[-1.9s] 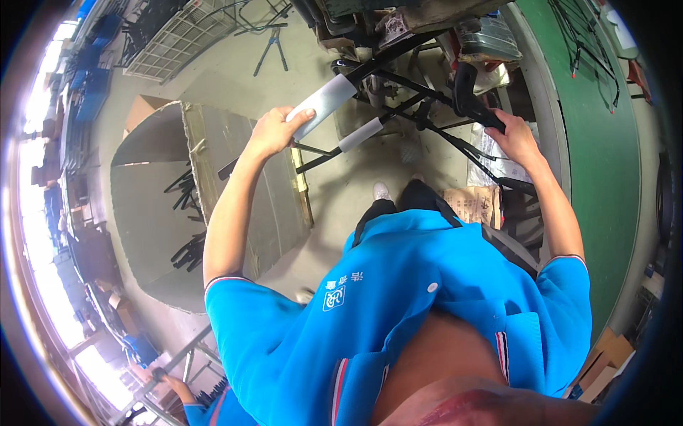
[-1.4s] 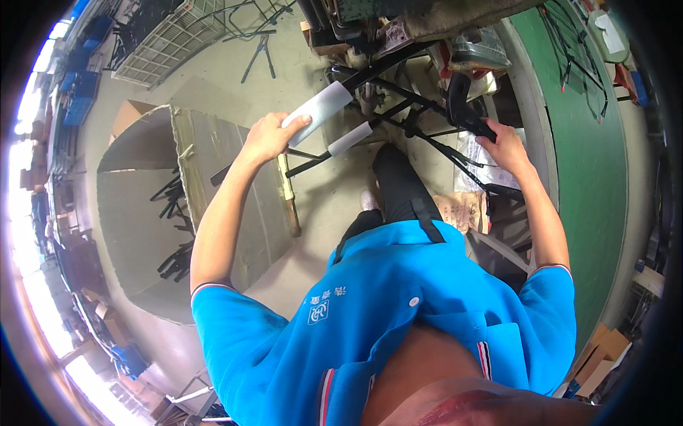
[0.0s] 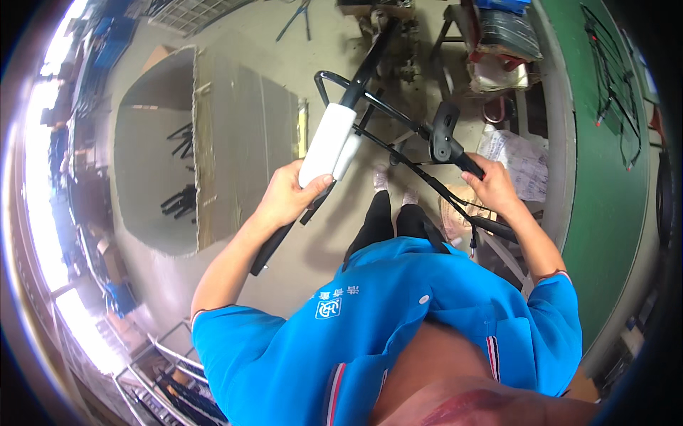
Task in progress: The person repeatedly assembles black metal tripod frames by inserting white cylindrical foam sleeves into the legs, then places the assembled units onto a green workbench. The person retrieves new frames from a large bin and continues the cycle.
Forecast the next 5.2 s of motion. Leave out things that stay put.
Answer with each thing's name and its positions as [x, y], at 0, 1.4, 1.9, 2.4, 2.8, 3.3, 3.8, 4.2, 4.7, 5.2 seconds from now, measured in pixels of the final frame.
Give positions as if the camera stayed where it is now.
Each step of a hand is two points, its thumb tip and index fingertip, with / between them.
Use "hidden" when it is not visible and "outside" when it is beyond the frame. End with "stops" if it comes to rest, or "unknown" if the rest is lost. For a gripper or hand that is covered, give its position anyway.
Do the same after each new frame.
black tube frame with white foam sleeves: [390, 122] [327, 243] [373, 156] [364, 138] [354, 118] [343, 87] [344, 60] [347, 50] stops
left hand: [329, 180]/[320, 182] [283, 256]/[283, 261] [319, 207]/[309, 202] [320, 212]/[305, 215] [301, 199]/[292, 203] [280, 146]/[269, 161] [286, 112]/[277, 129] [288, 114]/[278, 134] [294, 115]/[285, 135] [293, 117]/[283, 138]
right hand: [467, 176]/[466, 156] [322, 293]/[336, 234] [495, 165]/[464, 131] [357, 8]/[360, 8] [381, 19]/[387, 26] [411, 69]/[420, 60] [413, 77]/[404, 44] [421, 67]/[406, 39] [426, 67]/[411, 41] [422, 61]/[407, 41]

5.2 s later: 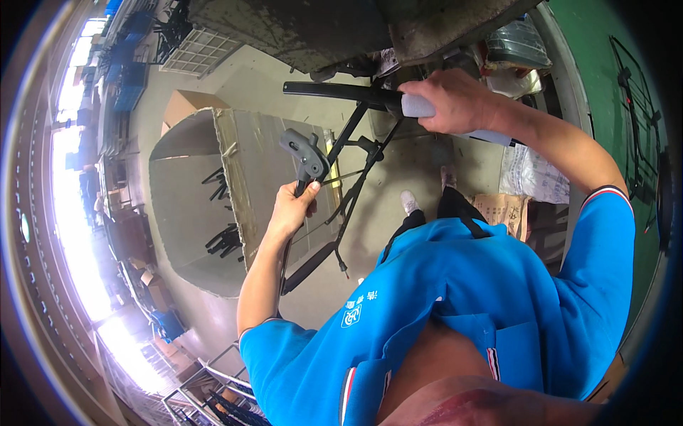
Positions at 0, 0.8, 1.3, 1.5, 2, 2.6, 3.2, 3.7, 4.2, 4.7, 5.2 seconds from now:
black tube frame with white foam sleeves: [357, 119] [367, 136] [369, 128] [356, 136] [375, 119] [368, 124] [358, 118] [357, 116] [358, 118] [358, 114] [363, 117]
left hand: [318, 183]/[312, 203] [314, 187]/[310, 201] [320, 188]/[317, 200] [318, 192]/[313, 207] [326, 175]/[319, 190] [323, 164]/[311, 178] [314, 160]/[301, 175] [312, 154]/[304, 167] [313, 154]/[304, 167] [312, 155]/[309, 168] [321, 164]/[313, 176]
right hand: [429, 118]/[411, 97] [421, 142]/[404, 119] [489, 7]/[485, 5] [477, 1]/[474, 1] [400, 70]/[399, 76] [415, 126]/[397, 78] [418, 104]/[391, 71] [409, 95]/[400, 67] [403, 91]/[392, 67] [408, 87]/[389, 67] [408, 98]/[389, 70]

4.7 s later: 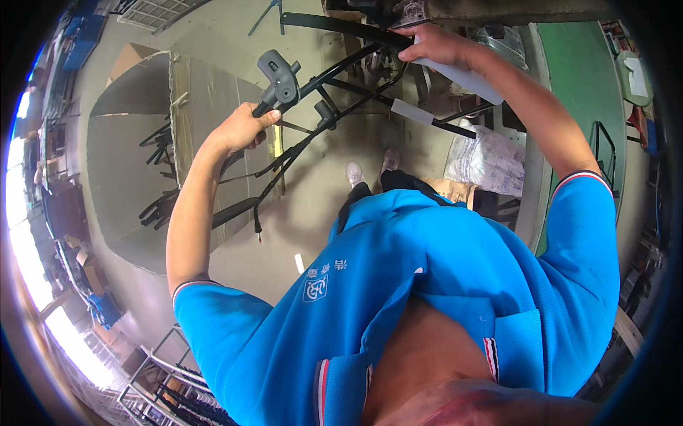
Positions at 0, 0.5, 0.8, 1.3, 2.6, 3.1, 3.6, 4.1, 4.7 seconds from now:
black tube frame with white foam sleeves: [341, 77] [343, 82] [340, 81] [341, 80] [348, 82] [380, 104] [554, 294] [532, 423] hidden
black tube frame with red tips: [604, 160] [604, 160] [604, 160] [604, 160] [604, 160] [604, 160] [604, 160] [604, 160] [576, 288]
left hand: [281, 114]/[273, 129] [286, 126]/[275, 139] [288, 118]/[281, 129] [290, 119]/[279, 133] [289, 122]/[284, 134] [275, 157]/[261, 163] [381, 290]/[376, 284] [540, 415]/[551, 418] [446, 225]/[448, 213]
right hand: [402, 60]/[384, 38] [395, 71]/[380, 40] [394, 64]/[383, 34] [393, 66]/[394, 39] [433, 95]/[431, 69] [482, 138]/[468, 109] [569, 331]/[578, 330] outside [560, 275]/[569, 273]

